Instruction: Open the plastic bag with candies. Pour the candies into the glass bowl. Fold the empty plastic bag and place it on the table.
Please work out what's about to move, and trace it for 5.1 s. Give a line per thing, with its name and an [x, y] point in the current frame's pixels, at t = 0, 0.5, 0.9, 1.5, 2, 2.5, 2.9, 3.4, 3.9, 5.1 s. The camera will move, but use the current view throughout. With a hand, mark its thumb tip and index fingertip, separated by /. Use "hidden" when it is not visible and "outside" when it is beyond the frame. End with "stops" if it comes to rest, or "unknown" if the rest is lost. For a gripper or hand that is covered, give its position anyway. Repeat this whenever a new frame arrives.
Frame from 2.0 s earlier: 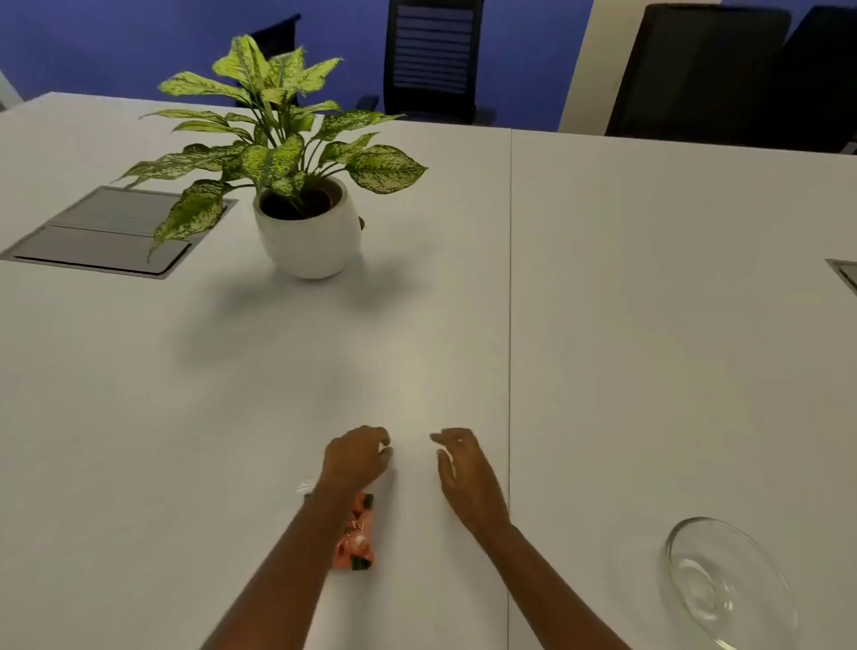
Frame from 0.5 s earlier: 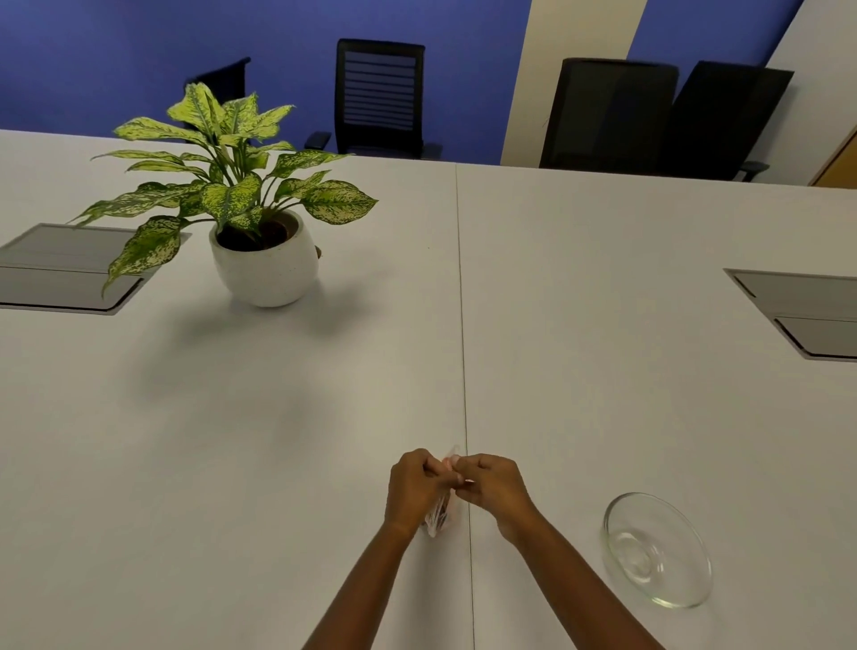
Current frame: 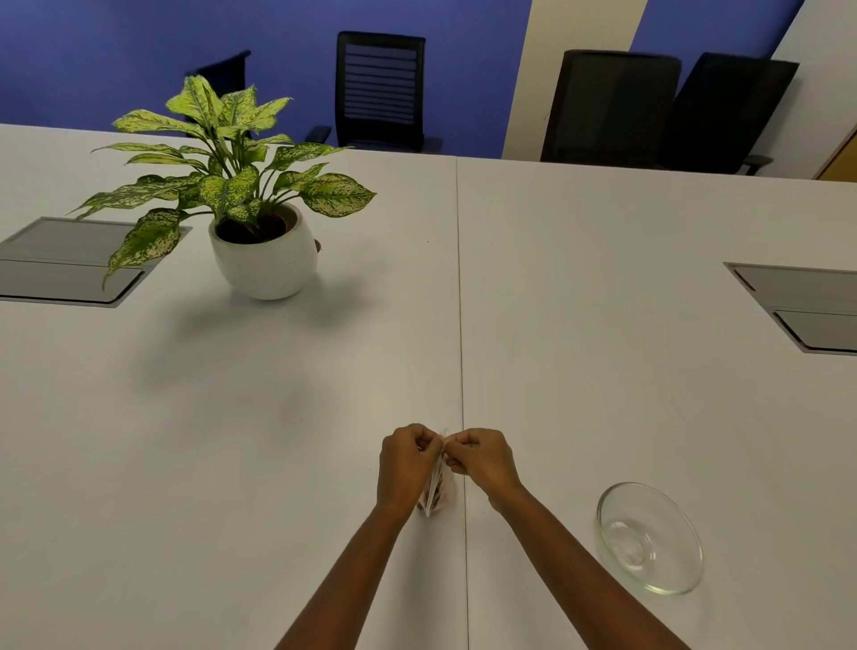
clear plastic zip bag: [437, 482] [454, 469] [457, 460] [462, 441] [475, 431] [535, 421] [573, 438] [677, 500] [664, 523] [599, 429]
orange and black wrapped candies: [435, 493] [454, 480] [458, 479] [462, 438] [473, 429] [537, 422] [581, 441] [691, 501] [666, 548] [656, 542]
left hand: [436, 431]/[438, 439] [450, 422]/[449, 436] [448, 430]/[447, 433] [438, 415]/[439, 420] [448, 395]/[448, 403] [515, 377]/[516, 383] [552, 400]/[551, 404] [579, 455]/[588, 483] [590, 457]/[601, 490] [563, 437]/[566, 432]
right hand: [449, 441]/[444, 446] [457, 426]/[465, 432] [462, 438]/[463, 449] [494, 424]/[491, 426] [516, 410]/[513, 411] [543, 406]/[499, 410] [583, 417]/[580, 413] [708, 466]/[696, 461] [690, 484]/[671, 475] [654, 428]/[635, 420]

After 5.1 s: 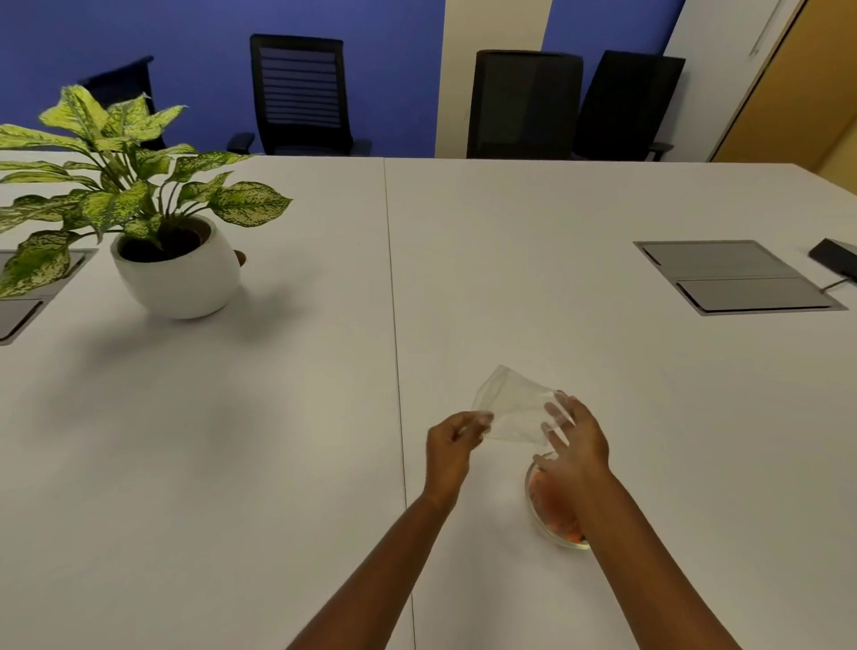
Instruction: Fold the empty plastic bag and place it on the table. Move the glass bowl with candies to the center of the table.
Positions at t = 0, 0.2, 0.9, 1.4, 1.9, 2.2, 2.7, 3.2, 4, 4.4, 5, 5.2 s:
clear plastic zip bag: [516, 406] [494, 407] [446, 390] [447, 399] [377, 423] [333, 445] [323, 470] [340, 472] [323, 482] stops
glass bowl: [556, 503] [556, 503] [556, 503] [556, 503] [556, 503] [556, 503] [556, 503] [556, 503] [556, 503] [583, 501] [497, 421] [444, 375]
orange and black wrapped candies: [553, 503] [553, 503] [553, 503] [553, 503] [553, 503] [553, 503] [553, 503] [553, 503] [553, 503] [577, 503] [495, 426] [446, 383]
left hand: [484, 419]/[488, 414] [454, 414]/[462, 415] [440, 416]/[432, 411] [420, 421]/[423, 420] [352, 430]/[354, 433] [307, 451]/[294, 452] [329, 493]/[305, 451] [338, 458]/[329, 439] [522, 454]/[537, 471] [534, 464]/[550, 466] [454, 398]/[477, 390] [419, 363]/[439, 354]
right hand: [563, 399]/[549, 393] [543, 405]/[538, 403] [466, 388]/[463, 389] [463, 391]/[462, 398] [399, 441]/[403, 424] [352, 471]/[364, 443] [329, 503]/[337, 450] [358, 471]/[362, 437] [619, 464]/[611, 461] [615, 485]/[587, 480] [533, 405]/[510, 402] [493, 367]/[470, 365]

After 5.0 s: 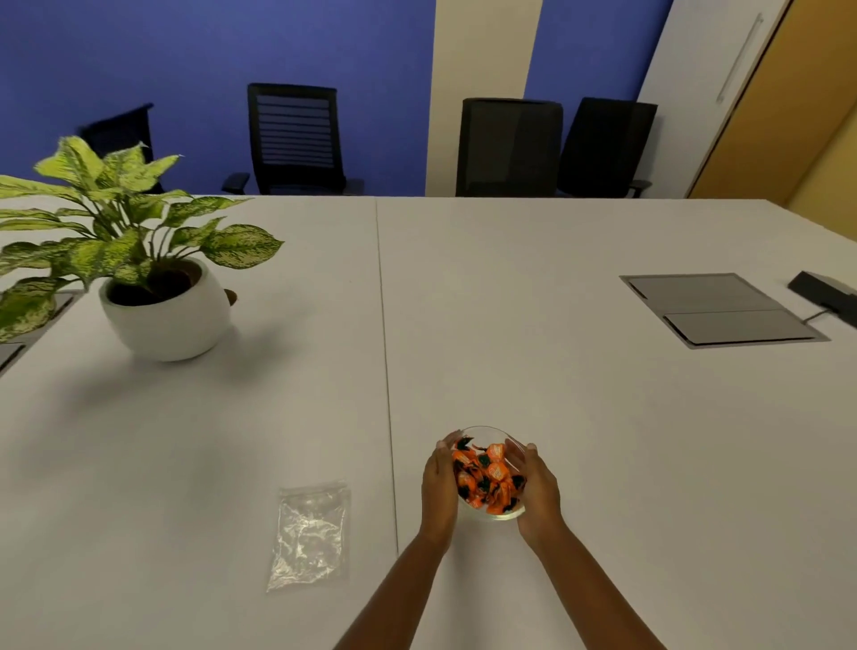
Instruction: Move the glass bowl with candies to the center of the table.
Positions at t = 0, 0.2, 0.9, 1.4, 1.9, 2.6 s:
glass bowl: [487, 473] [441, 430] [388, 330] [378, 306] stops
orange and black wrapped candies: [486, 476] [441, 435] [387, 333] [377, 306] stops
left hand: [445, 442]/[469, 433] [408, 406]/[428, 396] [358, 316]/[377, 314] [354, 294]/[370, 291] [356, 298]/[370, 296] [357, 304]/[371, 300]
right hand: [526, 447]/[502, 444] [484, 408]/[461, 406] [425, 315]/[406, 311] [409, 297]/[395, 296] stops

